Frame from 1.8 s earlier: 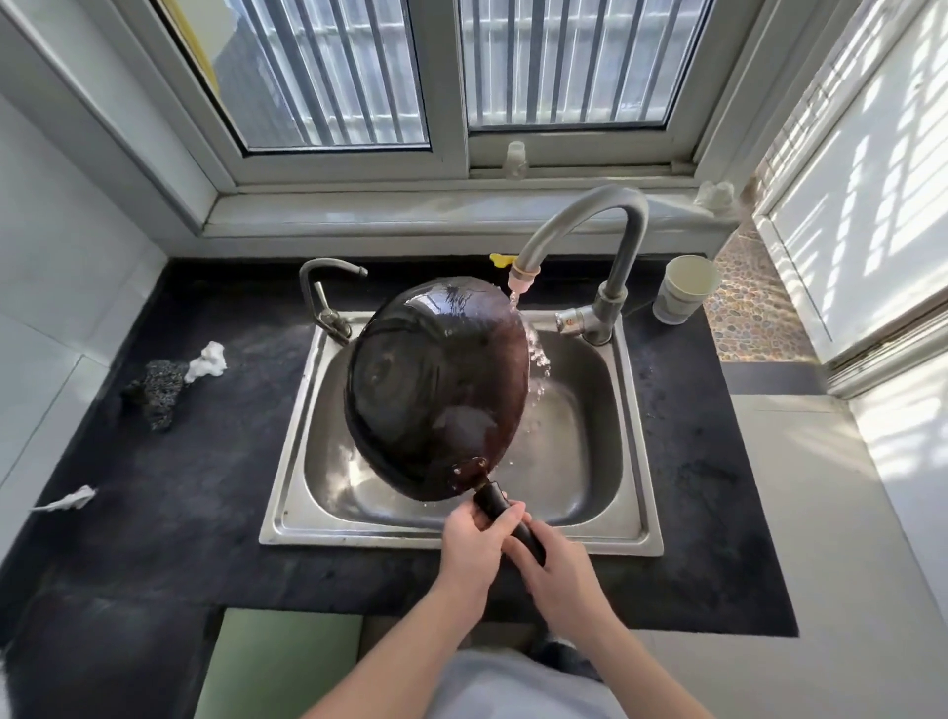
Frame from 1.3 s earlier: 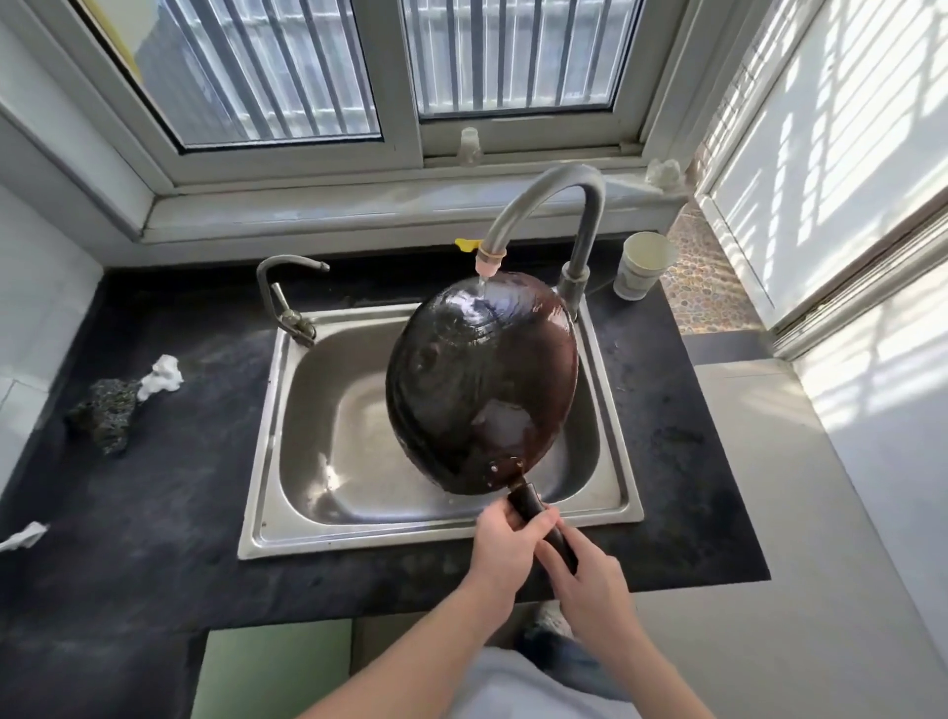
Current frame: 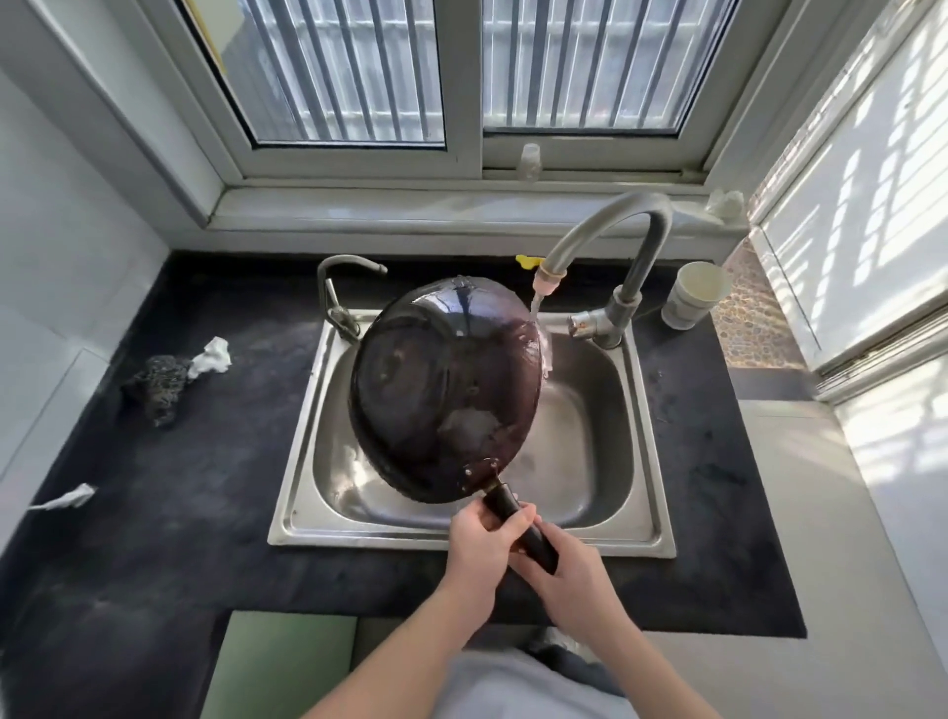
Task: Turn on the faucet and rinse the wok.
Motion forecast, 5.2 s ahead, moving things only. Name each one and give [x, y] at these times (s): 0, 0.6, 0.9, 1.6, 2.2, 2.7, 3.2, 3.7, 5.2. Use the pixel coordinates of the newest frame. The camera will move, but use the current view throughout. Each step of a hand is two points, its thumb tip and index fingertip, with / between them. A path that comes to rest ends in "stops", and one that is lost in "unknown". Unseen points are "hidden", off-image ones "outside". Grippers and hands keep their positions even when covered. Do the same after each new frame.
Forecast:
dark wok with black handle: [446, 390] [455, 425] [431, 439] [415, 424] [498, 414] [548, 403] [541, 377] [537, 367] [454, 418]
left hand: [530, 515]/[524, 511] [534, 560]/[528, 545] [523, 576]/[519, 563] [504, 575]/[518, 565] [567, 552]/[586, 553] [607, 526]/[621, 526] [605, 509]/[617, 506] [613, 502]/[624, 497] [554, 554]/[554, 549]
right hand: [508, 558]/[509, 528] [505, 592]/[524, 561] [493, 609]/[510, 591] [461, 623]/[479, 641] [529, 599]/[542, 621] [587, 550]/[584, 596] [592, 532]/[588, 569] [597, 532]/[598, 563] [531, 586]/[537, 590]

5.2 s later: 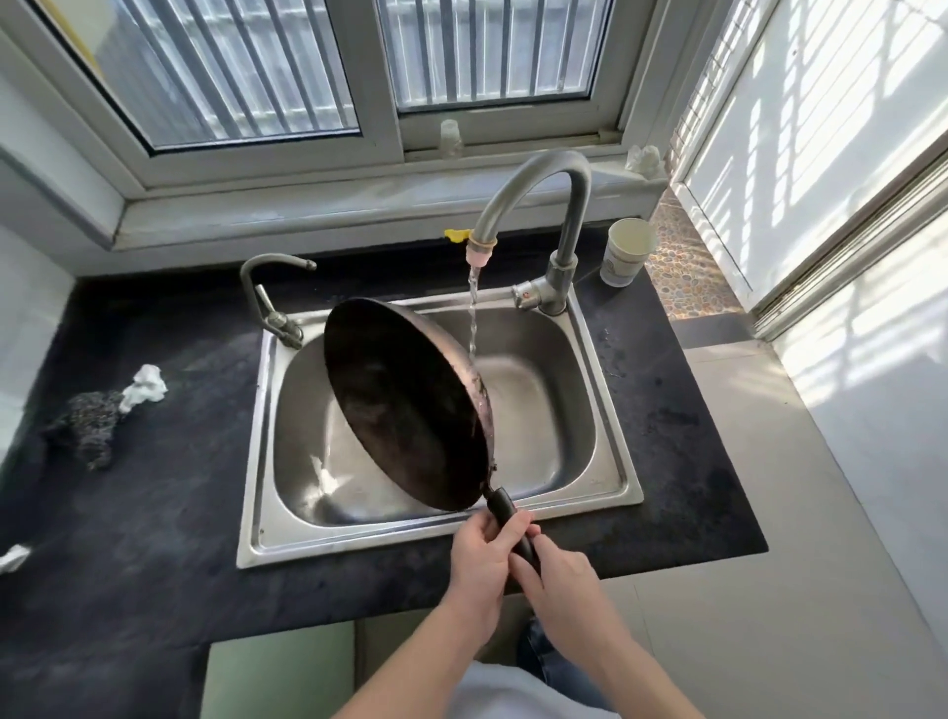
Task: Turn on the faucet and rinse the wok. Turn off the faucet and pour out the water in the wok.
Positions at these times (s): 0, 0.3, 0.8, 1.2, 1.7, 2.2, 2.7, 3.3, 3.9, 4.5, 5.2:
dark wok with black handle: [409, 405] [417, 395] [410, 407] [408, 396] [408, 398] [415, 395] [414, 397] [398, 403] [398, 411] [388, 428] [394, 423]
left hand: [526, 518]/[526, 515] [502, 523]/[514, 518] [487, 532]/[502, 541] [476, 527]/[493, 547] [478, 533]/[489, 542] [481, 527]/[491, 533] [482, 529]/[491, 537] [483, 534]/[490, 540] [481, 535]/[490, 539] [488, 561]/[488, 561] [483, 550]/[492, 558]
right hand: [509, 554]/[516, 557] [486, 556]/[497, 589] [471, 556]/[477, 596] [460, 544]/[454, 595] [536, 413]/[544, 398] [502, 289]/[518, 291] [515, 279]/[537, 294] [477, 596]/[510, 619] [460, 564]/[461, 594] [471, 588]/[475, 632] [466, 585]/[474, 628]

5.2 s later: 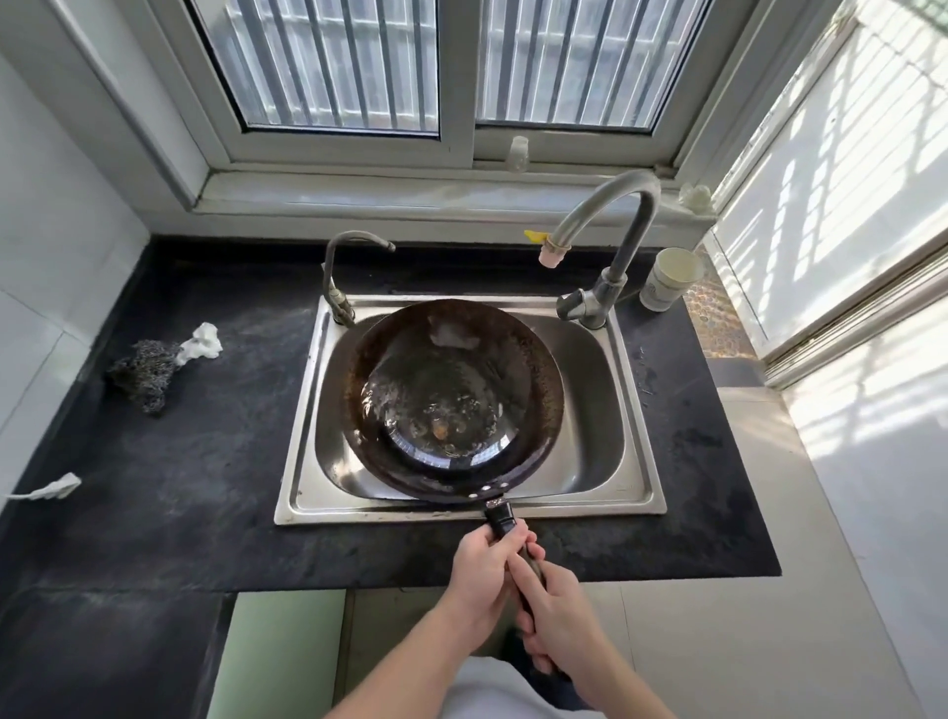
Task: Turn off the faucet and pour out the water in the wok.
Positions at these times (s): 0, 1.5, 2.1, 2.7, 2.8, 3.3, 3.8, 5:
dark wok with black handle: [453, 402] [420, 409] [454, 401] [436, 414] [432, 418] [438, 416] [454, 408] [483, 397]
left hand: [524, 531]/[531, 540] [518, 533]/[524, 532] [545, 525]/[546, 527] [557, 518]/[555, 515] [551, 522]/[553, 518] [536, 532]/[544, 534] [547, 529]/[551, 534] [568, 522]/[570, 522]
right hand: [508, 561]/[512, 601] [502, 564]/[518, 602] [528, 555]/[536, 550] [547, 552]/[552, 553] [544, 554]/[550, 553] [539, 561]/[548, 594] [557, 558]/[576, 596] [576, 541]/[586, 577]

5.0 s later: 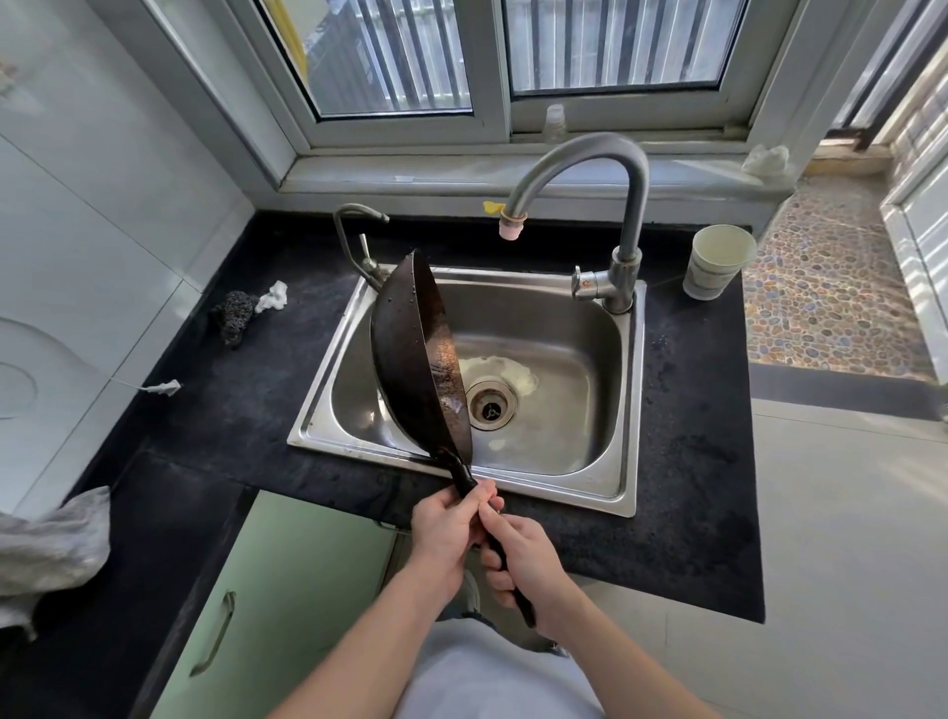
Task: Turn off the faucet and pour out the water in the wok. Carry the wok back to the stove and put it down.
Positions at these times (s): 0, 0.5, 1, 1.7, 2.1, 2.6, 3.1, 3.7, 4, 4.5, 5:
dark wok with black handle: [421, 360] [422, 361] [429, 358] [425, 359] [411, 366] [386, 376] [392, 374] [324, 386] [241, 487] outside outside
left hand: [490, 492]/[493, 493] [491, 493]/[493, 497] [494, 490]/[496, 496] [492, 492]/[493, 497] [465, 497]/[474, 502] [436, 506]/[447, 512] [415, 499]/[431, 504] [407, 485]/[420, 489] [379, 551]/[392, 552] outside outside
right hand: [477, 507]/[481, 544] [478, 509]/[479, 544] [482, 505]/[481, 541] [477, 505]/[475, 544] [451, 516]/[451, 551] [409, 546]/[420, 541] [377, 531]/[376, 559] [391, 532]/[404, 565] [377, 609]/[408, 635] outside outside

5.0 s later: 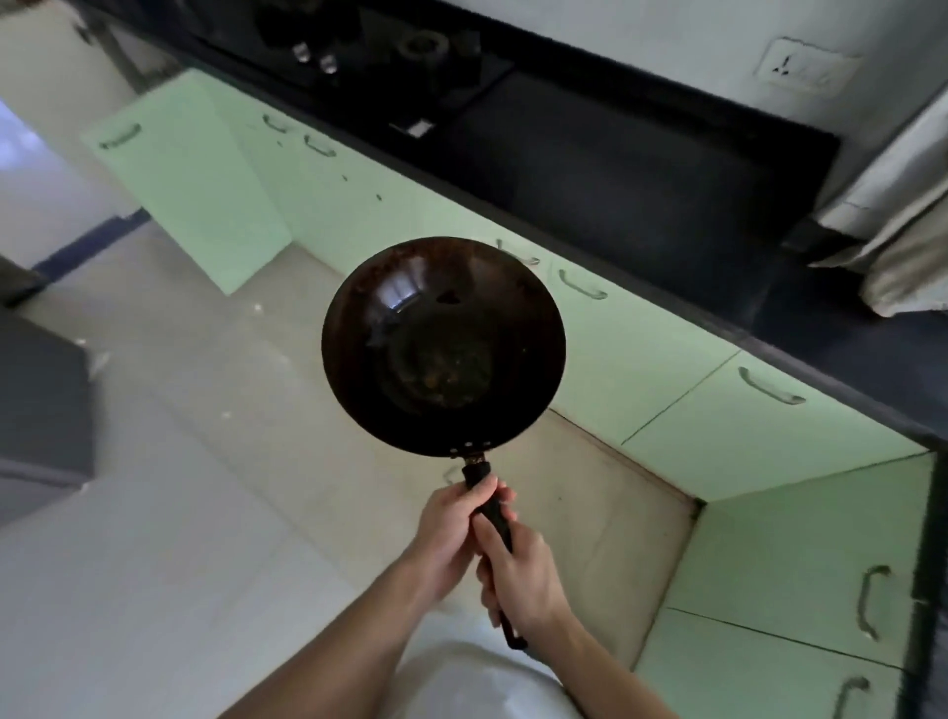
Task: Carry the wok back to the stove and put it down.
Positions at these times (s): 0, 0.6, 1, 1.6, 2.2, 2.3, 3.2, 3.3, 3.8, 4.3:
dark wok with black handle: [444, 347] [142, 353] [27, 276] outside outside outside outside outside outside outside
left hand: [497, 484]/[506, 493] [253, 453]/[272, 463] [159, 350]/[177, 354] [95, 277]/[112, 281] outside outside outside outside outside outside
right hand: [482, 525]/[480, 563] [244, 495]/[250, 524] [160, 382]/[168, 402] [98, 301]/[108, 321] outside outside outside outside outside outside

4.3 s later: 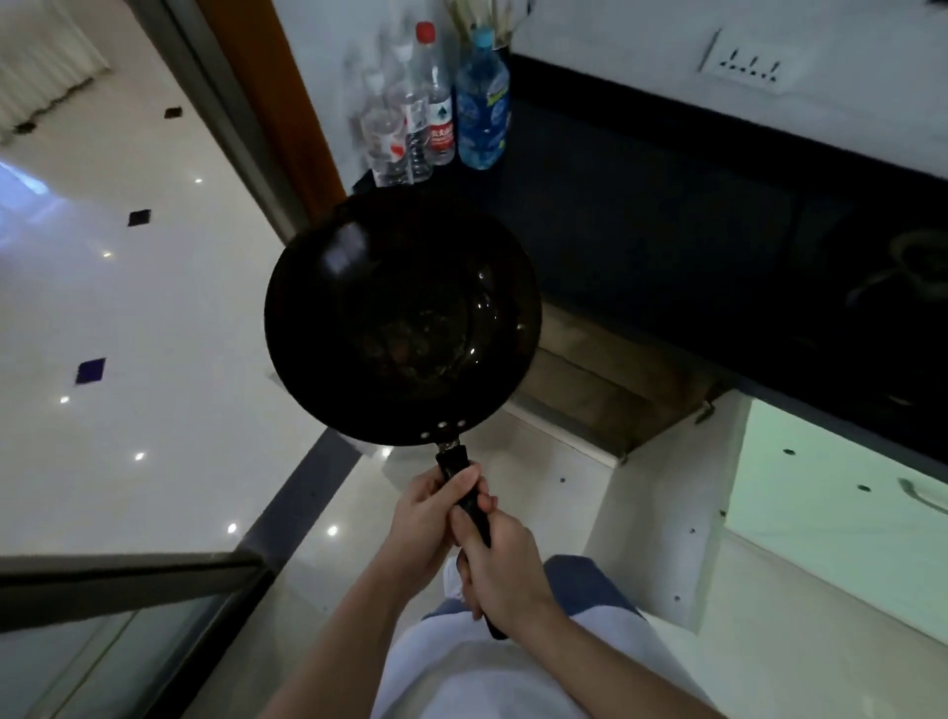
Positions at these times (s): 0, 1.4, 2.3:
dark wok with black handle: [403, 317] [697, 139] [689, 147]
left hand: [478, 474]/[486, 483] [667, 241]/[671, 255] [653, 233]/[656, 248]
right hand: [456, 512]/[455, 545] [638, 252]/[622, 267] [624, 238]/[604, 252]

